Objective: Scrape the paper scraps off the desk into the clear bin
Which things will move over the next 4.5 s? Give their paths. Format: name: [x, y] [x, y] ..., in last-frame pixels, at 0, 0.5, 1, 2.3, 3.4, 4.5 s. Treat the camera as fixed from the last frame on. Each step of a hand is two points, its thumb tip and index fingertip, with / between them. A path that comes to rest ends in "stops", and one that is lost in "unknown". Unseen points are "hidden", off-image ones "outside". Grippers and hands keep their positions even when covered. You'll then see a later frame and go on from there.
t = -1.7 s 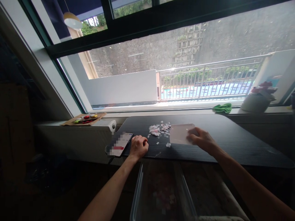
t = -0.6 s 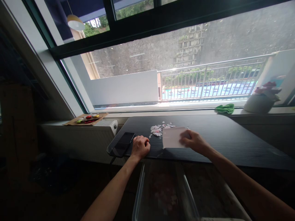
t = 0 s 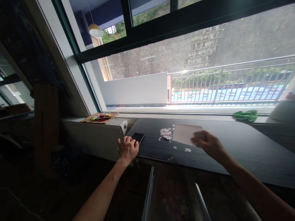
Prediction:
white plastic scraper: [187, 135] [168, 133] [212, 141] [211, 143] [226, 157] [215, 147]
pile of paper scraps: [167, 133] [197, 136] [176, 133] stops
left hand: [137, 141]/[137, 144] [153, 143]/[154, 142] [157, 144]/[158, 142] stops
right hand: [192, 138]/[192, 136] [173, 136]/[173, 134] [221, 144]/[220, 141] [220, 147]/[218, 144] [236, 159]/[229, 155] [223, 151]/[221, 147]

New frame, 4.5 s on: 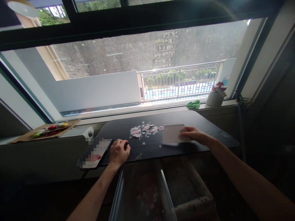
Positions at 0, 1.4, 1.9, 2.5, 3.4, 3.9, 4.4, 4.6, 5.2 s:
white plastic scraper: [175, 134] [160, 130] [157, 131] [153, 137] [153, 141] [153, 143] [150, 142] [151, 144] [156, 133]
pile of paper scraps: [145, 130] [141, 130] [139, 130] [140, 130] [143, 129] [143, 129] [143, 129] [143, 129] [138, 131]
left hand: [127, 145]/[128, 143] [128, 145]/[128, 143] [128, 145]/[129, 143] [128, 145]/[128, 144] [129, 147]/[131, 146] [132, 149]/[133, 148] stops
right hand: [180, 136]/[179, 133] [163, 131]/[164, 130] [161, 133]/[162, 133] [159, 138]/[159, 137] [158, 140]/[157, 137] [160, 140]/[158, 137] [155, 141]/[155, 137] [155, 142]/[154, 138] [162, 133]/[161, 132]

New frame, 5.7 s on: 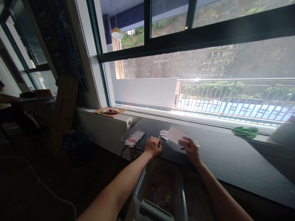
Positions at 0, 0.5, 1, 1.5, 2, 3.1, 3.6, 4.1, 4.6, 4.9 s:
white plastic scraper: [178, 137] [174, 137] [174, 136] [174, 136] [173, 138] [188, 143] [177, 139] [195, 146] [198, 141] [202, 144]
pile of paper scraps: [165, 134] [162, 135] [162, 135] [163, 135] [162, 135] [169, 135] [164, 135] [173, 135] stops
left hand: [160, 145]/[160, 145] [160, 145]/[160, 145] [159, 144]/[159, 144] [158, 144]/[159, 145] [158, 144]/[159, 145] [159, 144]/[159, 145] [158, 144]/[159, 145] [158, 133]/[157, 134] [152, 130]/[152, 129] [152, 131]/[152, 129]
right hand: [181, 141]/[182, 138] [180, 141]/[179, 139] [180, 141]/[179, 138] [179, 140]/[177, 138] [180, 141]/[178, 138] [196, 146]/[194, 143] [185, 141]/[182, 138] [204, 149]/[202, 146] [206, 147]/[204, 143] [211, 149]/[208, 146]

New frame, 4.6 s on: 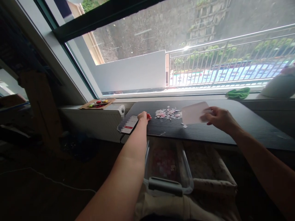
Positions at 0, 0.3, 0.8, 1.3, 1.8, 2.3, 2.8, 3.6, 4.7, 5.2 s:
white plastic scraper: [195, 114] [199, 115] [204, 115] [203, 116] [201, 117] [209, 118] [213, 118] [221, 128] [217, 130] [214, 131]
left hand: [147, 114]/[146, 113] [147, 114]/[146, 113] [147, 114]/[146, 113] [147, 114]/[147, 113] [148, 114]/[148, 113] [149, 115]/[149, 113] [154, 123]/[156, 123] stops
right hand: [203, 117]/[200, 114] [208, 118]/[205, 115] [216, 118]/[212, 115] [214, 118]/[210, 115] [214, 119]/[209, 117] [223, 120]/[219, 118] [223, 120]/[220, 117] [234, 130]/[229, 126] [231, 133]/[227, 129] [226, 133]/[223, 129]

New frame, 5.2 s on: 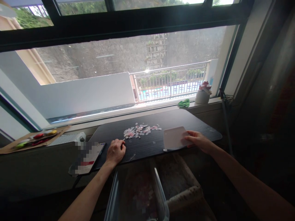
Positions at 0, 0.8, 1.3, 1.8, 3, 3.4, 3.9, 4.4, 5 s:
white plastic scraper: [175, 138] [162, 139] [163, 140] [160, 135] [155, 140] [148, 133] [143, 132] [141, 137] [141, 141]
pile of paper scraps: [140, 131] [140, 131] [140, 131] [140, 131] [140, 131] [132, 132] [130, 133] [134, 130] [136, 130]
left hand: [123, 145]/[125, 145] [123, 145]/[125, 145] [124, 145]/[127, 145] [126, 146]/[127, 144] [124, 147]/[125, 145] [123, 147]/[125, 146] [124, 147]/[125, 145] [129, 151]/[131, 147] [131, 156]/[130, 149]
right hand: [183, 138]/[181, 135] [168, 143]/[169, 143] [170, 144]/[170, 143] [167, 136]/[166, 135] [162, 138]/[160, 136] [155, 135]/[154, 133] [150, 133]/[149, 132] [149, 136]/[147, 135] [148, 138]/[146, 138]

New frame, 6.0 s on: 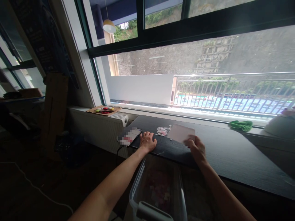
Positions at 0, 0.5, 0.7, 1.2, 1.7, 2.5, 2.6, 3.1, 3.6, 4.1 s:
white plastic scraper: [182, 134] [180, 133] [180, 133] [180, 134] [179, 134] [175, 135] [174, 136] [181, 136] [172, 134] [174, 134]
right hand: [188, 139]/[186, 136] [186, 139]/[185, 137] [185, 138]/[185, 137] [185, 139]/[184, 137] [184, 139]/[184, 137] [181, 139]/[180, 137] [181, 139]/[180, 138] [188, 139]/[186, 138] [178, 138]/[177, 137] [183, 139]/[182, 138]

